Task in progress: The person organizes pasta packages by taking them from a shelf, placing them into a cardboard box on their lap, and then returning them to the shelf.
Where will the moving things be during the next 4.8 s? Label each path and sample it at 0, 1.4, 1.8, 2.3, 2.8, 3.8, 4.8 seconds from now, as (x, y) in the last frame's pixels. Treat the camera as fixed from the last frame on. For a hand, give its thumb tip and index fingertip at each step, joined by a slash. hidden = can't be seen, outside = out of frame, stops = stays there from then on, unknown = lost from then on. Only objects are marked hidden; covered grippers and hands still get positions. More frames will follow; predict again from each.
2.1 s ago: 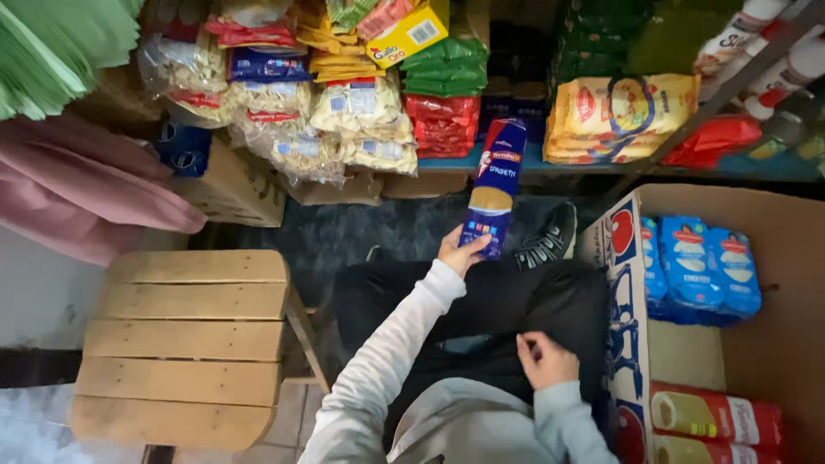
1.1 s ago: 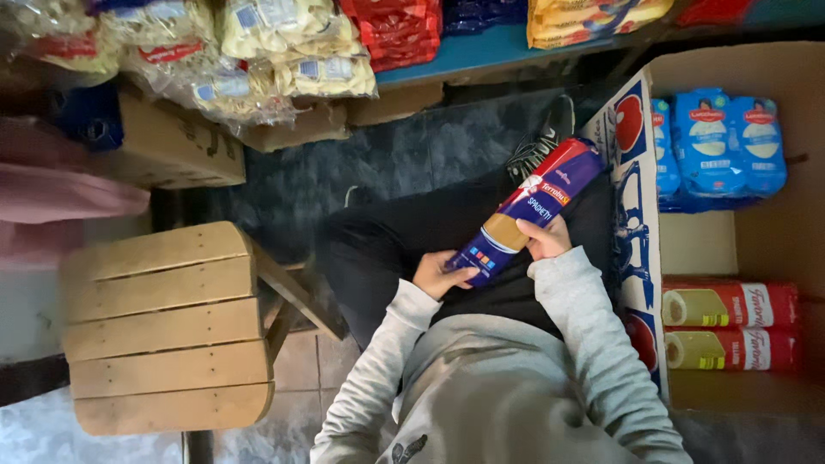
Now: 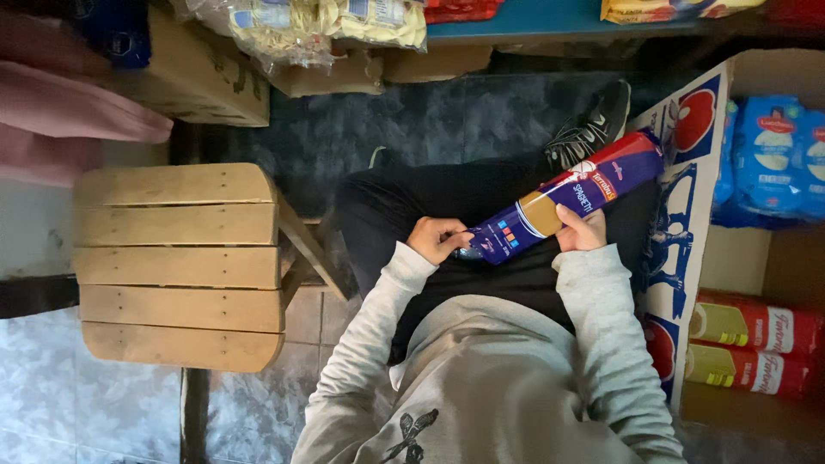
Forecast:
blue and red Terrabusi spaghetti pack: (565, 197) (568, 196) (569, 196) (568, 198) (568, 199) (524, 265) (531, 283)
left hand: (474, 236)/(469, 241) (494, 252)/(489, 269) (486, 239)/(483, 252) (477, 234)/(477, 245) (474, 236)/(472, 242) (480, 217)/(481, 192) (469, 213)/(465, 207)
right hand: (555, 205)/(564, 187) (562, 200)/(570, 184) (559, 201)/(569, 186) (556, 198)/(569, 190) (557, 203)/(569, 187) (520, 280)/(518, 263) (525, 291)/(523, 282)

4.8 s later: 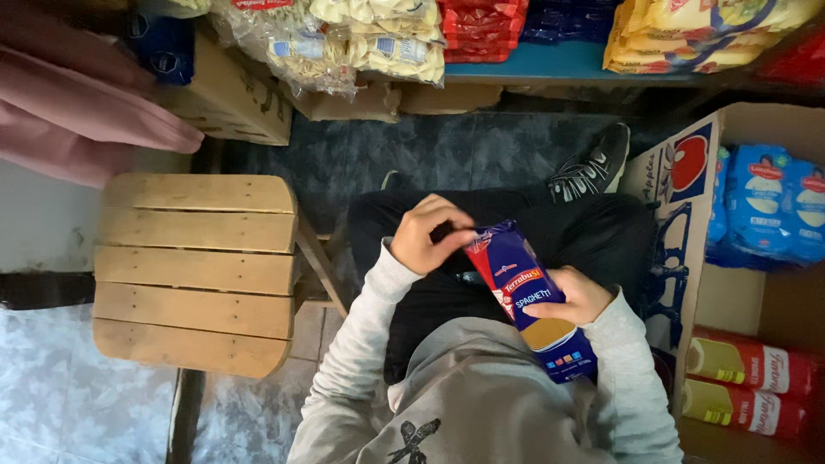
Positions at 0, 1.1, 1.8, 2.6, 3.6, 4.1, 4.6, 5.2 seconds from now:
blue and red Terrabusi spaghetti pack: (531, 300) (523, 305) (528, 300) (532, 300) (527, 306) (522, 305) (552, 249) (566, 254)
left hand: (476, 229)/(472, 224) (493, 220)/(490, 223) (484, 219)/(484, 221) (479, 223)/(476, 222) (499, 226)/(499, 232) (497, 214)/(499, 224) (502, 241)/(508, 224) (545, 287)/(546, 262)
right hand: (525, 310)/(524, 302) (514, 316)/(517, 311) (522, 314)/(521, 306) (526, 315)/(524, 306) (519, 318)/(519, 310) (516, 319)/(518, 310) (536, 266)/(537, 249) (550, 255)/(555, 244)

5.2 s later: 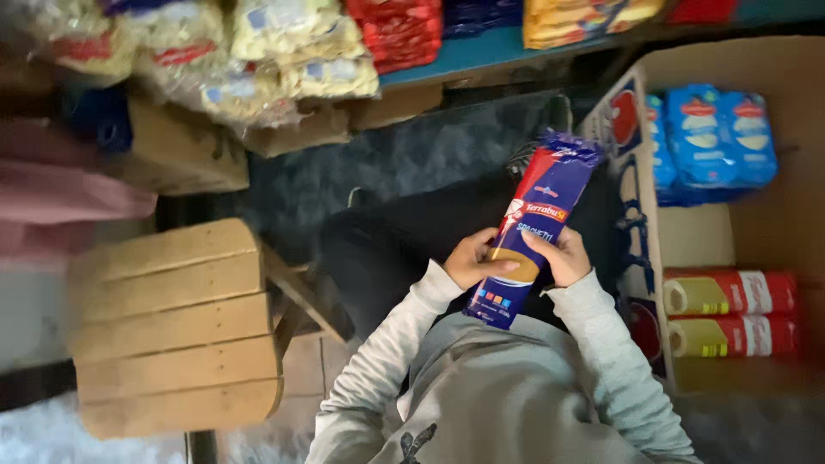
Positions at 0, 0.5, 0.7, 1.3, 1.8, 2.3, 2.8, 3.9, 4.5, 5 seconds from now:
blue and red Terrabusi spaghetti pack: (534, 231) (567, 254) (624, 267) (767, 301) (757, 323) (733, 339) (720, 335) (719, 336) (724, 330) (724, 330)
left hand: (520, 267)/(517, 243) (544, 299)/(557, 272) (589, 305)/(605, 279) (740, 320)/(752, 303) (744, 339)/(737, 325) (717, 347)/(702, 328) (687, 331)/(693, 317) (697, 339)/(685, 319) (745, 316)/(715, 294) (682, 275)/(694, 257)
right hand: (519, 235)/(522, 224) (572, 267)/(555, 253) (548, 314)/(546, 319) (631, 380)/(629, 383) (661, 379)/(661, 394) (657, 377)/(659, 394) (661, 378)/(662, 394) (660, 379)/(661, 394) (665, 378)/(660, 393) (576, 346)/(575, 348)

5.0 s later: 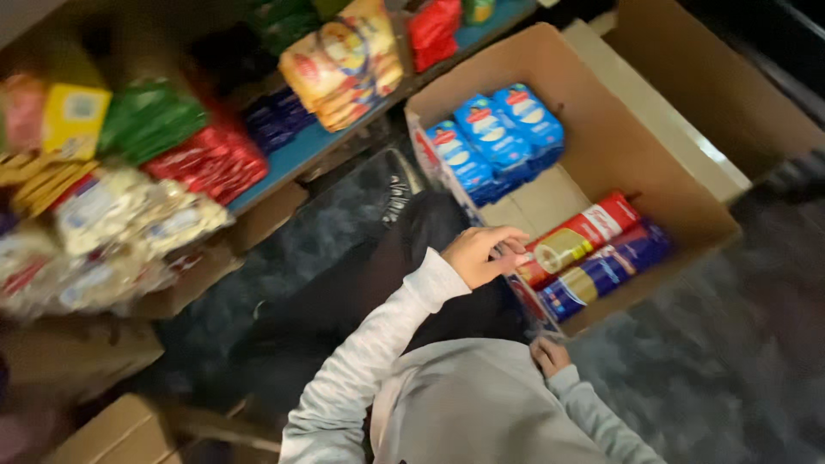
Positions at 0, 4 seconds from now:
left hand: (523, 259)/(527, 239) (306, 147)/(298, 147)

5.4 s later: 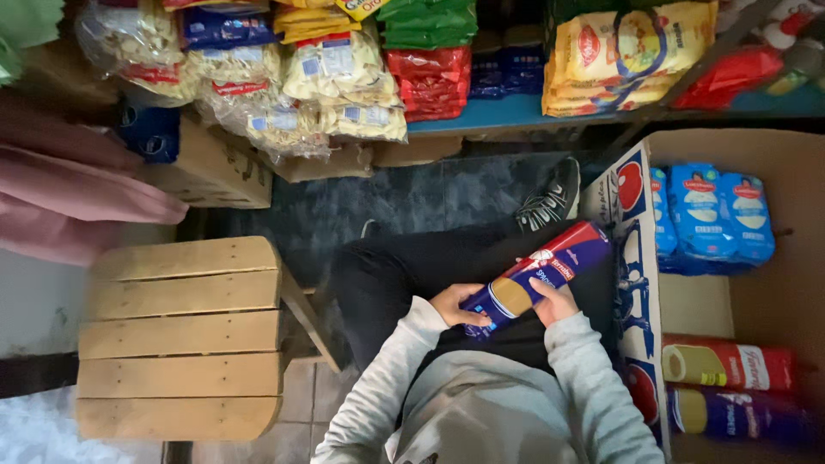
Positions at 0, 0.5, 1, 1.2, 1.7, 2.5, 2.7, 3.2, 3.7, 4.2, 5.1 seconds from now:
left hand: (495, 324)/(497, 299) (459, 282)/(457, 272) (457, 272)/(452, 269) (456, 270)/(451, 267) (453, 265)/(448, 264) (465, 289)/(461, 282) (461, 284)/(456, 280) (456, 267)/(454, 253) (461, 265)/(455, 264) (456, 262)/(451, 263) (466, 278)/(456, 274)
right hand: (530, 280)/(532, 262) (546, 273)/(546, 257) (552, 270)/(544, 254) (553, 269)/(542, 253) (554, 269)/(541, 250) (556, 269)/(543, 250) stops

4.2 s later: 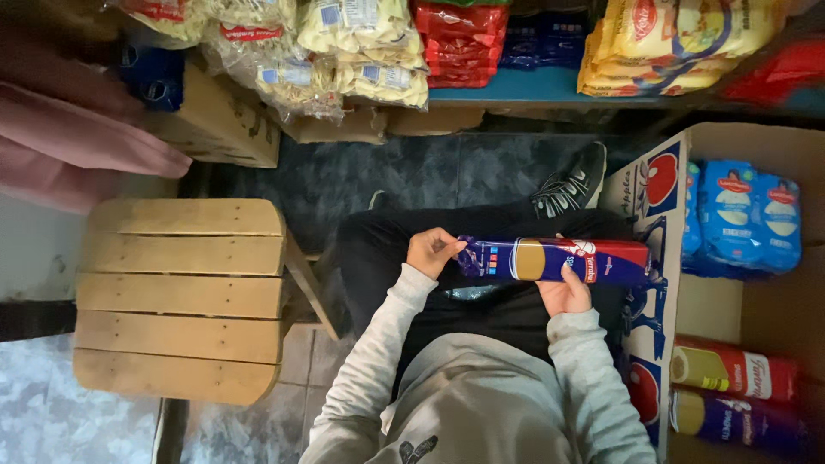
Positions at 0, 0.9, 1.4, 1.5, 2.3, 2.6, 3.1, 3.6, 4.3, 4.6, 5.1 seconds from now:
blue and red Terrabusi spaghetti pack: (554, 260) (557, 260) (557, 260) (557, 260) (572, 256) (544, 275) (516, 312) (515, 311) (520, 317) (527, 317) (527, 327)
left hand: (466, 243)/(460, 244) (474, 261)/(464, 255) (468, 260)/(460, 253) (469, 260)/(462, 252) (462, 268)/(458, 255) (446, 239)/(449, 232) (464, 262)/(462, 247) (460, 254)/(458, 250) (454, 246)/(448, 250) (465, 260)/(462, 254) (464, 278)/(461, 266)
right hand: (567, 260)/(561, 241) (570, 259)/(565, 242) (569, 260)/(561, 243) (569, 259)/(562, 242) (566, 262)/(586, 234) (538, 276)/(540, 263) (505, 313)/(505, 291) (507, 313)/(505, 293) (513, 317)/(507, 297) (519, 318)/(511, 293) (519, 327)/(512, 305)

